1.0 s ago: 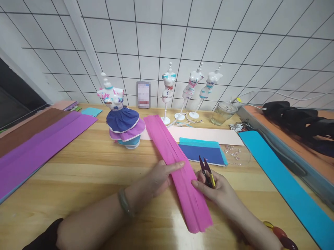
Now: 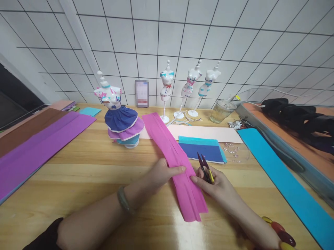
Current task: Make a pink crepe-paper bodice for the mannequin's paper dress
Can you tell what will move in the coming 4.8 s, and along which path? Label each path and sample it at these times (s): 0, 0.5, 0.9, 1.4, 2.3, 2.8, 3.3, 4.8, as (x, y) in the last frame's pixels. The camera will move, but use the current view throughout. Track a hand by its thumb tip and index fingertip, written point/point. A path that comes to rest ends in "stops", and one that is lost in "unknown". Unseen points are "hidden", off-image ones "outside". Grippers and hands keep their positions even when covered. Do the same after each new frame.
pink crepe-paper strip: (177, 162) (175, 159) (172, 154) (165, 146) (170, 148) stops
black and yellow thread snips: (206, 169) (205, 169) (209, 167) (196, 179) (197, 178) stops
left hand: (187, 168)/(186, 162) (185, 164)/(184, 160) (180, 156)/(179, 155) (176, 148)/(173, 147) (187, 166)/(187, 163) stops
right hand: (191, 176)/(201, 180) (189, 177)/(200, 181) (204, 168)/(204, 181) (195, 171)/(195, 190) (195, 169)/(190, 184) (194, 171)/(190, 187) (194, 170)/(190, 186) (193, 170)/(198, 189)

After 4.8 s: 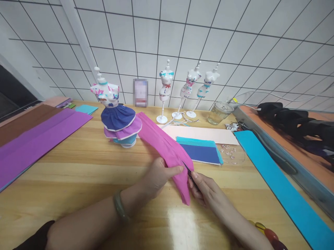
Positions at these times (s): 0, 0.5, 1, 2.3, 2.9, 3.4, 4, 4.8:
pink crepe-paper strip: (168, 149) (168, 151) (168, 151) (173, 157) (169, 153) stops
black and yellow thread snips: (192, 178) (191, 177) (191, 178) (214, 165) (200, 175) (201, 172) (189, 180) (192, 177)
left hand: (186, 168)/(184, 163) (179, 156)/(178, 153) (180, 158)/(177, 153) (186, 166)/(181, 156) (181, 160)/(176, 156) (176, 153)/(169, 150) (176, 155)/(173, 152) (182, 165)/(181, 157)
right hand: (190, 171)/(195, 191) (189, 172)/(194, 191) (191, 172)/(189, 189) (200, 172)/(210, 175) (189, 186)/(200, 185) (190, 179)/(199, 180) (190, 174)/(189, 191) (193, 171)/(189, 189)

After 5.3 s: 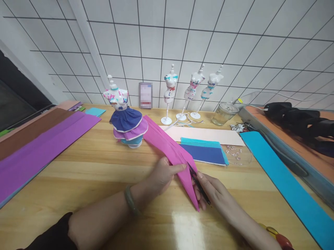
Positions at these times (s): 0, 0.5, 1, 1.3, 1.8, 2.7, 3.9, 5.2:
left hand: (189, 166)/(187, 160) (190, 169)/(189, 163) (191, 169)/(189, 162) (191, 170)/(188, 161) (192, 170)/(190, 161) (186, 163)/(185, 158) (181, 155)/(179, 154) (186, 162)/(184, 155)
right hand: (196, 172)/(195, 193) (196, 172)/(199, 195) (195, 171)/(202, 193) (196, 171)/(202, 192) (195, 170)/(202, 191) (195, 172)/(201, 193) stops

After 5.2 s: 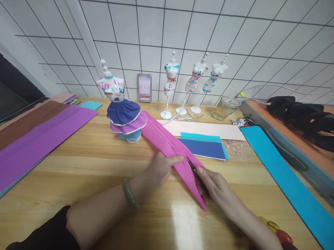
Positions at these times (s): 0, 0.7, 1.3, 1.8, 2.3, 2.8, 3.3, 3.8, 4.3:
pink crepe-paper strip: (175, 151) (176, 152) (176, 153) (176, 153) (176, 152) (176, 152) (181, 164) (188, 172) (188, 169)
black and yellow thread snips: (196, 172) (195, 172) (195, 171) (195, 170) (196, 171) (212, 169) (211, 173) (211, 168) (210, 166)
left hand: (186, 156)/(184, 149) (193, 163)/(190, 154) (193, 164)/(190, 156) (193, 164)/(191, 156) (190, 161)/(189, 154) (187, 158)/(186, 150) (184, 151)/(185, 151) (191, 163)/(191, 153) (180, 150)/(181, 148)
right hand: (196, 167)/(199, 189) (195, 167)/(198, 185) (195, 168)/(193, 181) (194, 168)/(193, 181) (195, 169)/(194, 183) (215, 166)/(211, 182) (196, 177)/(198, 182) (196, 172)/(203, 181) (196, 169)/(209, 180)

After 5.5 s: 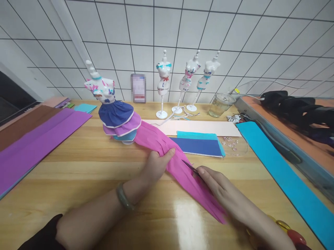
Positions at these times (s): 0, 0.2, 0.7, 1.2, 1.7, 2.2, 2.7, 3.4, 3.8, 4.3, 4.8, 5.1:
pink crepe-paper strip: (177, 161) (177, 161) (178, 164) (177, 164) (177, 165) (177, 166) (177, 166) (176, 166) (176, 165) (182, 170) (184, 172) (185, 175)
left hand: (176, 149)/(174, 151) (174, 147)/(173, 148) (177, 150)/(176, 150) (176, 152)/(175, 153) (176, 152)/(176, 155) (177, 152)/(176, 157) (175, 151)/(172, 159) (175, 150)/(173, 157) (175, 150)/(173, 157) (181, 162)/(182, 160) (186, 165)/(186, 151) (188, 167)/(187, 150)
right hand: (199, 170)/(192, 180) (197, 171)/(188, 177) (196, 171)/(187, 181) (193, 172)/(189, 186) (191, 173)/(191, 187) (191, 172)/(193, 187) (190, 171)/(190, 185) (190, 171)/(190, 185) (191, 172)/(191, 186) (190, 170)/(185, 179) (191, 170)/(188, 181) (192, 169)/(191, 182)

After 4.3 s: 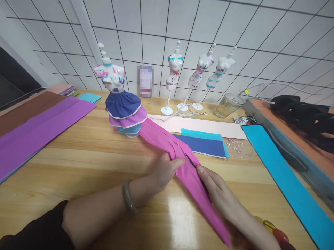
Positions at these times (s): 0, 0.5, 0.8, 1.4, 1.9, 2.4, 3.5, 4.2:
pink crepe-paper strip: (186, 167) (187, 170) (189, 173) (189, 174) (190, 175) (187, 172) (187, 172) (187, 166)
black and yellow thread snips: (196, 167) (196, 166) (196, 167) (195, 167) (195, 167) (195, 168) (210, 167) (213, 163)
left hand: (185, 159)/(187, 157) (190, 163)/(191, 149) (192, 165)/(192, 148) (194, 167)/(193, 148) (193, 167)/(193, 149) (180, 145)/(183, 146) (181, 146)/(187, 146) (186, 147)/(184, 144)
right hand: (195, 168)/(188, 176) (196, 168)/(191, 179) (196, 167)/(194, 180) (196, 168)/(192, 179) (196, 167)/(194, 181) (195, 169)/(191, 180) (195, 171)/(200, 171) (197, 168)/(200, 165)

